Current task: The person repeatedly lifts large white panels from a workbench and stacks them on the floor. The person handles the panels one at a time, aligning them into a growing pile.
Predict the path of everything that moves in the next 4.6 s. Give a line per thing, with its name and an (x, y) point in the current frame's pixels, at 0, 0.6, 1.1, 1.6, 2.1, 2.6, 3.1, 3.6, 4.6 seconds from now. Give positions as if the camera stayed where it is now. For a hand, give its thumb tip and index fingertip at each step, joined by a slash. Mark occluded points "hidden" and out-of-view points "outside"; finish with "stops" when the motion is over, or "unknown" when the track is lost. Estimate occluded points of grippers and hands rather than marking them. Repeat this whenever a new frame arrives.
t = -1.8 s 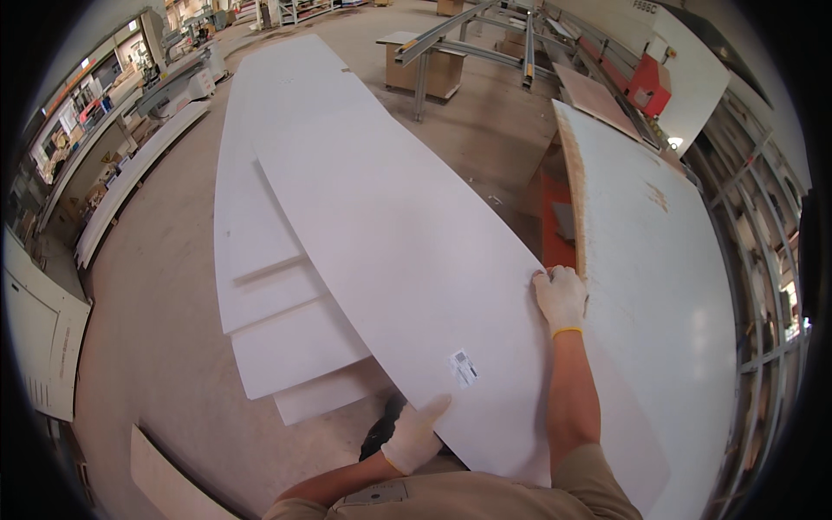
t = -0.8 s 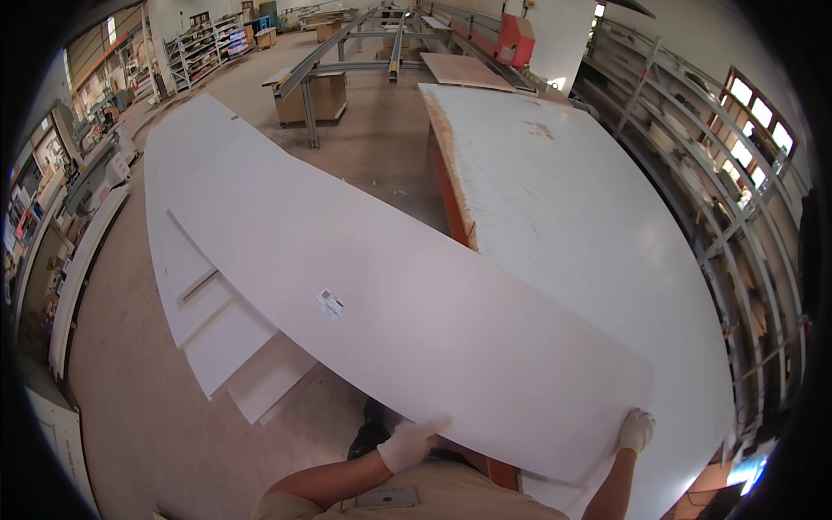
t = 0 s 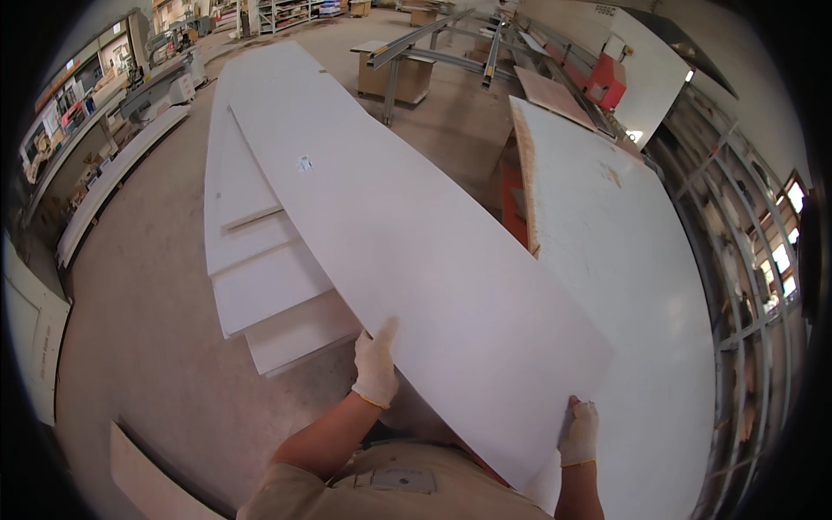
long white notched panel: (364, 214) (295, 152) (276, 137) (276, 115) (277, 110) (287, 104) stops
left hand: (392, 319)/(392, 314) (318, 317)/(309, 313) (289, 277)/(267, 236) (262, 207)/(245, 177) (265, 191)/(245, 168) (262, 188)/(244, 166) (251, 174)/(240, 165) stops
right hand: (574, 398)/(571, 396) (401, 279)/(394, 277) (375, 225)/(373, 201) (331, 164)/(338, 151) (330, 159)/(345, 145) (529, 325)/(565, 306) (534, 350)/(569, 339) stops

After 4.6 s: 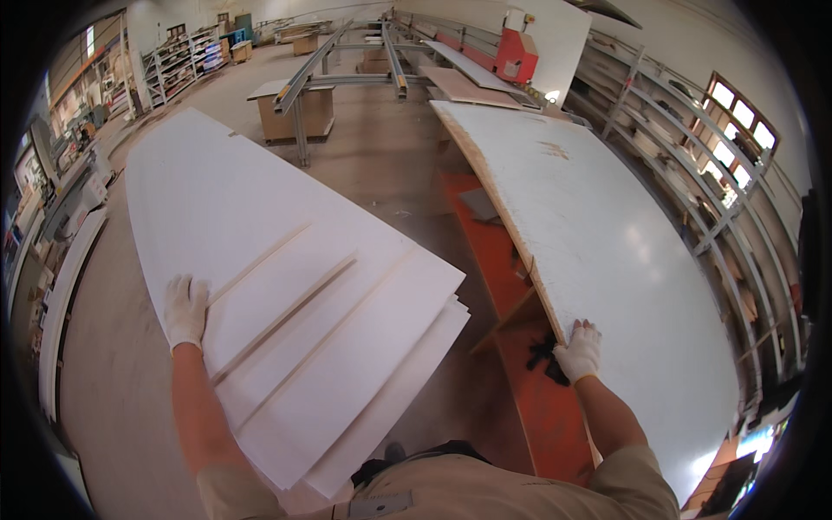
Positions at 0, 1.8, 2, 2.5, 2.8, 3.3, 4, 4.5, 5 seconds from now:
long white labeled panel: (468, 65) (468, 65) (468, 65) (468, 65) (468, 65) (468, 65) (468, 65) (607, 211) (641, 268)
left hand: (201, 286)/(186, 278) (188, 282)/(175, 272) (186, 286)/(173, 273) (192, 284)/(180, 276) (193, 285)/(182, 278) (194, 285)/(182, 277) (193, 289)/(181, 282) (456, 344)/(453, 320) (567, 378)/(566, 368)
right hand: (557, 348)/(581, 323) (555, 345)/(579, 321) (551, 344)/(577, 323) (556, 348)/(577, 324) (557, 349)/(573, 326) (557, 350)/(570, 328) (548, 352)/(556, 328) (605, 274)/(614, 265) (624, 353)/(633, 343)

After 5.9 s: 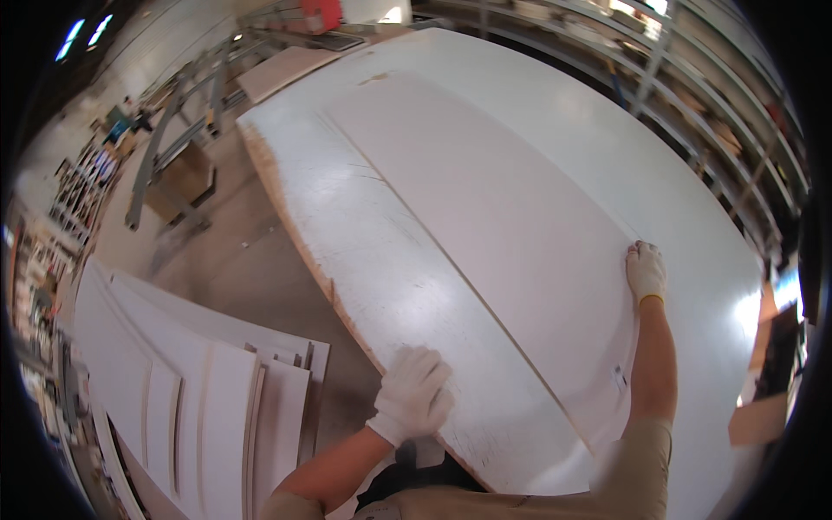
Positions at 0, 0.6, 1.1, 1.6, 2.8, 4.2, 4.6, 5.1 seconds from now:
long white labeled panel: (539, 273) (393, 331) (300, 409) (240, 419) (256, 477) (190, 440) (163, 401) (156, 355)
left hand: (445, 388)/(445, 372) (452, 392)/(456, 381) (441, 469)/(446, 433) (390, 504)/(388, 465) outside/(373, 518) (297, 514)/(295, 497) (265, 499)/(267, 482) (249, 506)/(270, 497)
right hand: (634, 249)/(640, 241) (554, 260)/(568, 253) (512, 288)/(525, 279) (420, 304)/(440, 284) (700, 389)/(702, 384) (601, 410)/(591, 423) (420, 445)/(391, 425) (233, 394)/(245, 401)

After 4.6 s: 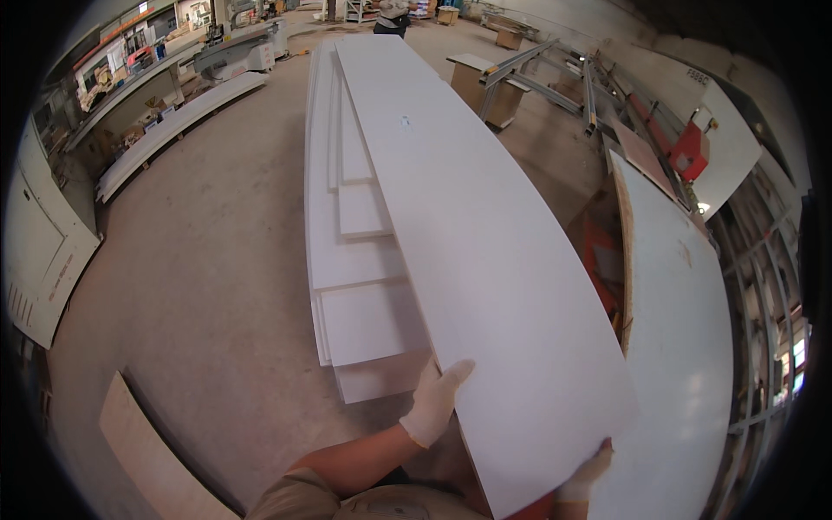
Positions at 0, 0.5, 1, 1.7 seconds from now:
long white labeled panel: (458, 201) (441, 164) (425, 122) (425, 122)
left hand: (466, 364)/(464, 353) (431, 350)/(451, 364) (326, 387)/(339, 391) (253, 244)/(263, 256)
right hand: (607, 435)/(592, 412) (534, 285)/(517, 294) (561, 341)/(544, 342) (333, 398)/(339, 398)

